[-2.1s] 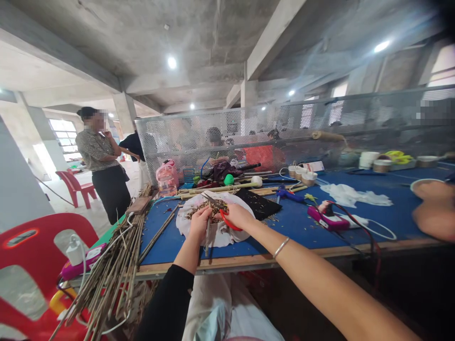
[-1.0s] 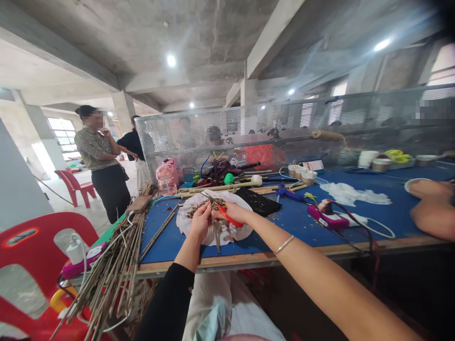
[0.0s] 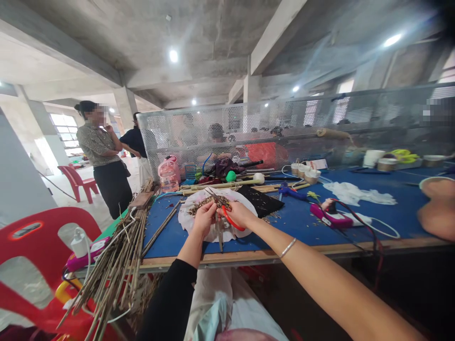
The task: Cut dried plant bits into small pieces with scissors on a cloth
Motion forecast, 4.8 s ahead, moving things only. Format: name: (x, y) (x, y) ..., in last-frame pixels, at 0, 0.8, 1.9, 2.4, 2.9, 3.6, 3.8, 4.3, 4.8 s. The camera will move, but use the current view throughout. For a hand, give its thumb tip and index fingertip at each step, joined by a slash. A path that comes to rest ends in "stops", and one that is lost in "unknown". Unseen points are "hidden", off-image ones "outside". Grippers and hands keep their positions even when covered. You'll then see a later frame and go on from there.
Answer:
red and yellow handled scissors: (225, 211) (223, 211) (222, 211) (221, 212) (222, 211) (230, 207) (246, 206) (273, 205) hidden
dried plant stalk: (220, 231) (222, 232) (219, 230) (220, 230) (221, 231) (209, 233) (208, 230) (238, 228) (220, 215)
left hand: (218, 203)/(220, 203) (218, 204)/(220, 203) (217, 203)/(220, 204) (216, 202)/(219, 203) (220, 205)/(221, 205) (218, 203)/(217, 206) (213, 200)/(214, 204) (233, 225)/(228, 225) (222, 218)/(220, 217)
right hand: (218, 210)/(223, 214) (216, 210)/(222, 211) (214, 215)/(220, 211) (213, 212)/(220, 214) (213, 210)/(219, 213) (223, 206)/(230, 215) (237, 202)/(240, 215) (262, 203)/(258, 209) unknown

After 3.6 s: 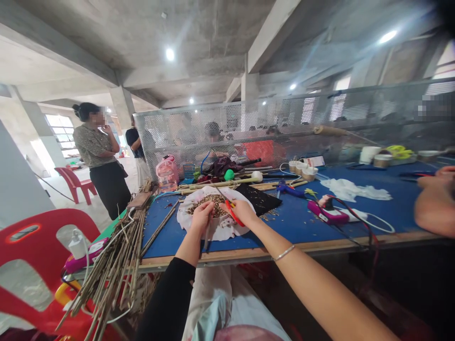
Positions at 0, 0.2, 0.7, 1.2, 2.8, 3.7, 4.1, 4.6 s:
red and yellow handled scissors: (228, 206) (244, 204) (271, 203) hidden (267, 201) stops
dried plant stalk: (208, 232) (207, 229) (237, 226) (218, 214) hidden (166, 228) stops
white and red cloth with plant bits: (215, 211) (215, 211) (215, 211) (215, 211) (215, 205) (219, 195) (224, 202) (216, 191)
left hand: (216, 202)/(216, 205) (212, 199)/(212, 203) (232, 224)/(227, 224) (220, 217)/(219, 215) (187, 213)/(187, 214) (217, 188)/(220, 193) (224, 191)/(223, 191) (222, 190)/(224, 193)
right hand: (221, 205)/(229, 214) (235, 200)/(238, 213) (261, 201)/(256, 207) unknown

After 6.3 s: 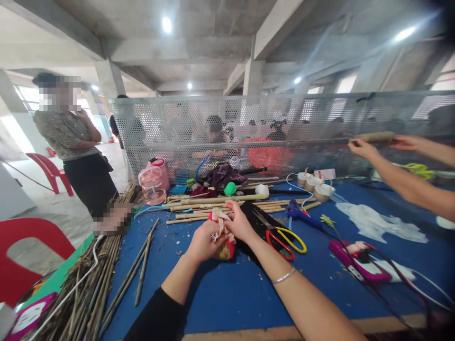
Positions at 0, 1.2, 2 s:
left hand: (226, 234)/(222, 240) (211, 227)/(215, 223) (221, 228)/(225, 231)
right hand: (223, 220)/(223, 206) (236, 203)/(235, 212) (214, 248)/(214, 210)

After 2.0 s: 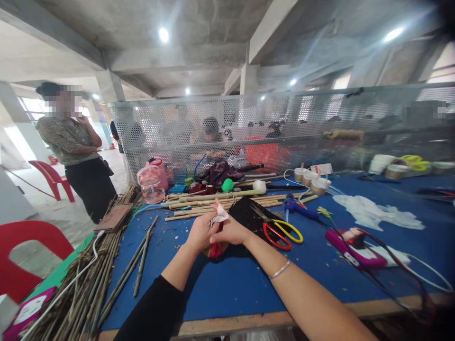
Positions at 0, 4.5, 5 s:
white and red cloth with plant bits: (217, 235) (225, 217) (211, 210)
left hand: (217, 219)/(221, 222) (230, 232)/(237, 215) (208, 201)/(207, 194)
right hand: (210, 238)/(210, 202) (214, 205)/(212, 196) (199, 207)/(199, 196)

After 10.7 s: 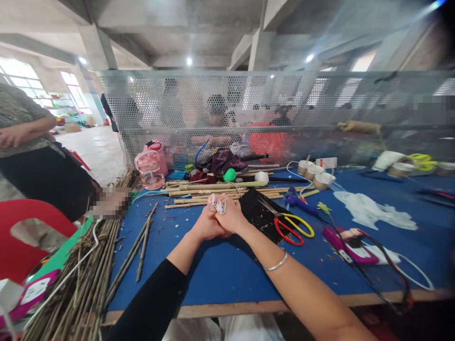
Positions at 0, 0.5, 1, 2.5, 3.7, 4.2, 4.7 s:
white and red cloth with plant bits: (219, 214) (219, 218) (223, 220) (219, 218) (219, 217) (221, 233) (212, 223)
left hand: (232, 225)/(235, 206) (221, 209)/(221, 200) unknown
right hand: (214, 210)/(211, 203) (220, 222)/(225, 198) (210, 210)/(211, 213) (221, 201)/(222, 202) (218, 190)/(213, 199) (211, 253)/(206, 238) (206, 209)/(203, 206)

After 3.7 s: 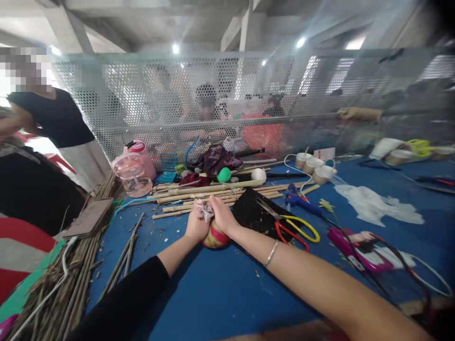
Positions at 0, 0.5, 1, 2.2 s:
white and red cloth with plant bits: (213, 228) (215, 252) (205, 240) (217, 245)
left hand: (210, 212)/(211, 212) (220, 223)/(221, 212) (220, 215)/(220, 207) (224, 224)/(230, 228)
right hand: (210, 198)/(205, 207) (204, 279)/(198, 258) (197, 223)/(194, 218) (205, 244)/(198, 236)

